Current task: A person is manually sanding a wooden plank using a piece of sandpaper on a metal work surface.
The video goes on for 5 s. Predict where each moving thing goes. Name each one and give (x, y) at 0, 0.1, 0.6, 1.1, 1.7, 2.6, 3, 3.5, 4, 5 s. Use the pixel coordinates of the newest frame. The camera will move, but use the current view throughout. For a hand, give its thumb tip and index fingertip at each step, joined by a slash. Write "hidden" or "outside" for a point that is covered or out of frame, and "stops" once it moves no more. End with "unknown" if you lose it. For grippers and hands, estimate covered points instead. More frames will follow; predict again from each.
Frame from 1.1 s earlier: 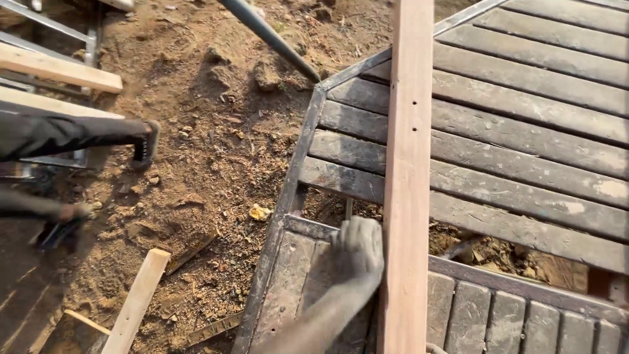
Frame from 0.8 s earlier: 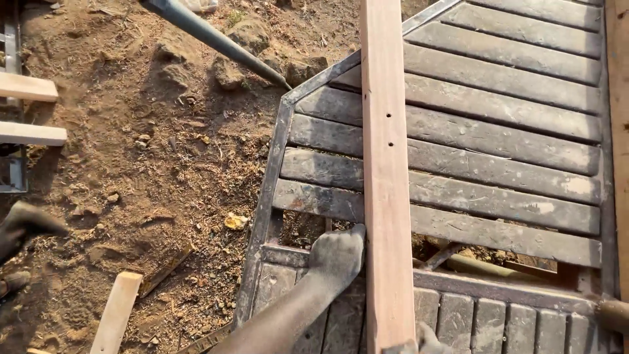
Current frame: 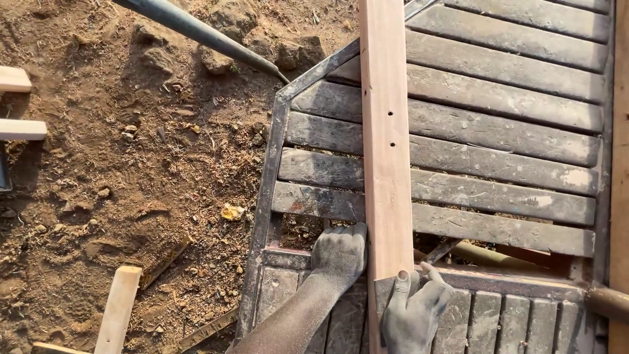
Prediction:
long pinkish wooden plank with drilled holes: (388, 185) (388, 185) (388, 185) (388, 185) (388, 185) (388, 185) (388, 185) (388, 185) (386, 178) (384, 248)
piece of grey sandpaper: (395, 293) (394, 292) (391, 300) (391, 330) (380, 297) (390, 259) (382, 247) (384, 242) (390, 158) (393, 126)
left hand: (354, 246)/(356, 247) (354, 244)/(355, 244) (354, 240)/(358, 232) (349, 240)/(355, 235) (352, 238)/(355, 237) (353, 238)/(357, 237) (354, 236)/(357, 234) (355, 233)/(359, 232) (349, 225)/(355, 227) (334, 207)/(352, 199)
right hand: (404, 279)/(424, 268) (392, 293)/(418, 276) (375, 314)/(384, 293) (368, 346)/(371, 315) (379, 326)/(363, 284) (379, 282)/(366, 247) (367, 261)/(362, 234) (370, 257)/(368, 225) (361, 175)/(396, 131) (370, 140)/(376, 111)

